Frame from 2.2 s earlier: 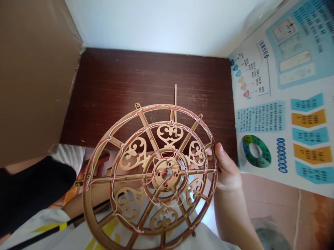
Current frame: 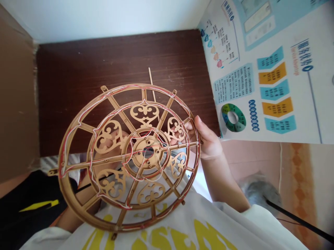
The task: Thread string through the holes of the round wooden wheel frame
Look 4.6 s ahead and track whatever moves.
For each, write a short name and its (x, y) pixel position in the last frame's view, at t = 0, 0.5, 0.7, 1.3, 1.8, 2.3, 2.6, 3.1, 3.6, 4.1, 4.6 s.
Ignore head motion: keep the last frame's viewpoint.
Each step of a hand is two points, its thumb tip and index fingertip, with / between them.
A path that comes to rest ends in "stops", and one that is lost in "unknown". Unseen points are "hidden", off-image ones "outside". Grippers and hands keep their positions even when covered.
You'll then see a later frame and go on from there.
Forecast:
round wooden wheel frame with string: (148, 153) (152, 151) (152, 132) (141, 92) (138, 95) (137, 94) (138, 96) (138, 96) (138, 96) (138, 97) (135, 84)
right hand: (195, 117)/(176, 134) (199, 113)/(187, 129) (205, 99)/(190, 115) (202, 84)/(176, 94) (201, 87)/(172, 96) (203, 94)/(181, 101) (201, 97)/(181, 99) (201, 96)/(184, 104) (202, 97)/(184, 105) (197, 98)/(183, 103) (187, 103)/(176, 99)

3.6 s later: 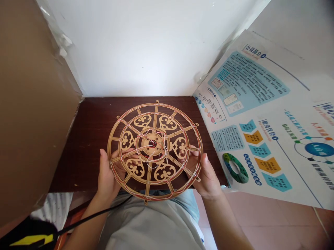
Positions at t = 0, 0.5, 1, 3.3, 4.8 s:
round wooden wheel frame with string: (152, 144) (153, 144) (152, 136) (122, 141) (124, 147)
thin wooden stick: hidden hidden hidden (167, 144) (148, 152)
left hand: (103, 147)/(128, 151) (105, 147)/(128, 151) (95, 155)/(126, 146) (63, 162)/(101, 144) (92, 154)/(89, 143)
right hand: (203, 153)/(189, 155) (199, 151)/(188, 153) (192, 155)/(182, 148) (168, 152)/(163, 154) (138, 158)/(136, 158)

